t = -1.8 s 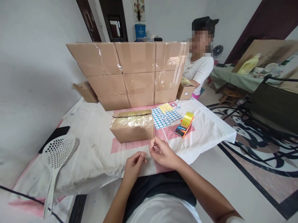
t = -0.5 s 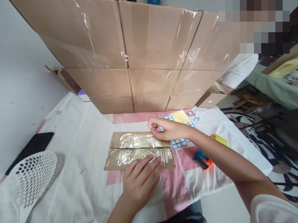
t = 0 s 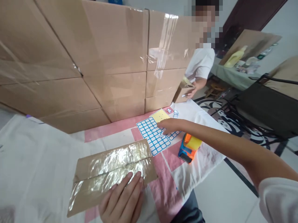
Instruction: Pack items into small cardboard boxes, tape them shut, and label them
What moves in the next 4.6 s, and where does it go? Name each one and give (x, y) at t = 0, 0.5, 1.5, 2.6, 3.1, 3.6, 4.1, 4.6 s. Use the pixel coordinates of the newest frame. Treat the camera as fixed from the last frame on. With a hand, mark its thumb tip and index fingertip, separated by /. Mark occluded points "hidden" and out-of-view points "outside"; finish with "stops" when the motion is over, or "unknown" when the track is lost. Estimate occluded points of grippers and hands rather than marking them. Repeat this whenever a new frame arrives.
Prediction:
small taped cardboard box: (112, 175) (112, 177) (115, 164) (115, 164) (115, 164) (119, 156) (108, 175) (105, 174)
small blue-edged label sticker: hidden hidden (159, 134) (170, 135) (176, 134) (167, 138) (152, 155) (135, 173)
left hand: (137, 186)/(142, 180) (136, 186)/(142, 181) (169, 182)/(171, 172) (165, 135)/(164, 131) (161, 141)/(164, 136) (129, 155)/(122, 135) (102, 184)/(115, 157) (105, 182)/(115, 157)
right hand: (164, 131)/(160, 127) (165, 138)/(161, 133) (160, 130)/(163, 132) (175, 134)/(175, 138) (179, 132)/(179, 137) (167, 139)/(169, 141) (142, 170)/(141, 173) (137, 173)/(138, 173)

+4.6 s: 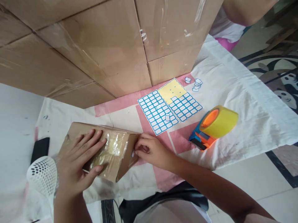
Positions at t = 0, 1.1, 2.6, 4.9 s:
left hand: (101, 160)/(105, 140) (103, 161)/(105, 140) (104, 161)/(107, 140) (208, 76)/(206, 81)

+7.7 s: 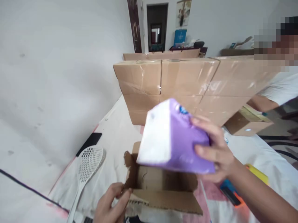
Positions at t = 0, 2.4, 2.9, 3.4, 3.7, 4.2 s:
small cardboard box with torn flaps: (161, 185) hidden hidden (187, 200) (190, 203) (190, 210)
purple tissue pack: (175, 139) (167, 167) (158, 174) (183, 188) (183, 188) hidden
right hand: (191, 167)/(187, 148) (173, 178)/(158, 175) (165, 178)/(152, 175) (216, 191)/(210, 177) (229, 201)/(224, 173) (227, 193)/(210, 170)

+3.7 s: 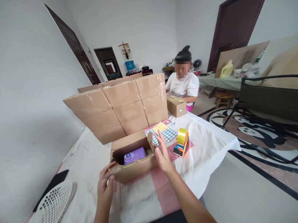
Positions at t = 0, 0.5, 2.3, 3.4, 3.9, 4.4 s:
orange and blue tape dispenser: (182, 142) (182, 142) (174, 158) (174, 157) (173, 159) (176, 156)
left hand: (112, 173)/(115, 166) (113, 166)/(108, 160) (172, 162)/(164, 147) (173, 175)/(177, 174) (174, 180)/(177, 183) (169, 177)/(164, 170)
right hand: (156, 146)/(154, 135) (154, 143)/(147, 138) (184, 146)/(172, 151) (182, 143)/(172, 148) (179, 144)/(172, 147) (175, 147)/(175, 146)

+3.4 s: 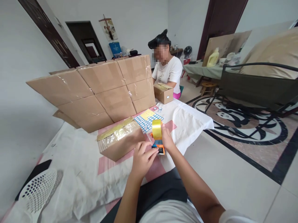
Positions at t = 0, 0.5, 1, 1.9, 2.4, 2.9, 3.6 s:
orange and blue tape dispenser: (158, 137) (156, 139) (159, 136) (158, 138) (154, 138) (158, 131) (158, 133)
strip of clear tape: hidden hidden hidden hidden hidden (159, 151) (153, 163)
left hand: (155, 151)/(158, 149) (155, 154)/(158, 156) (151, 152)/(147, 148) (152, 150)/(153, 157) (152, 148)/(156, 152) (156, 156)/(156, 165) (155, 155)/(149, 167)
right hand: (163, 123)/(156, 129) (162, 125)/(156, 129) (157, 127)/(158, 126) (161, 128)/(156, 129) (161, 131)/(152, 136) (167, 119)/(160, 123) (163, 123)/(160, 127)

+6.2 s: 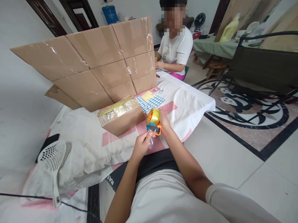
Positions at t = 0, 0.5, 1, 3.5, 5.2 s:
small cardboard box with torn flaps: (122, 116) (122, 116) (122, 116) (121, 123) hidden
orange and blue tape dispenser: hidden (158, 117) (169, 100) stops
left hand: (151, 132)/(156, 135) (151, 134)/(154, 137) (137, 133)/(138, 127) (109, 139)/(102, 135) unknown

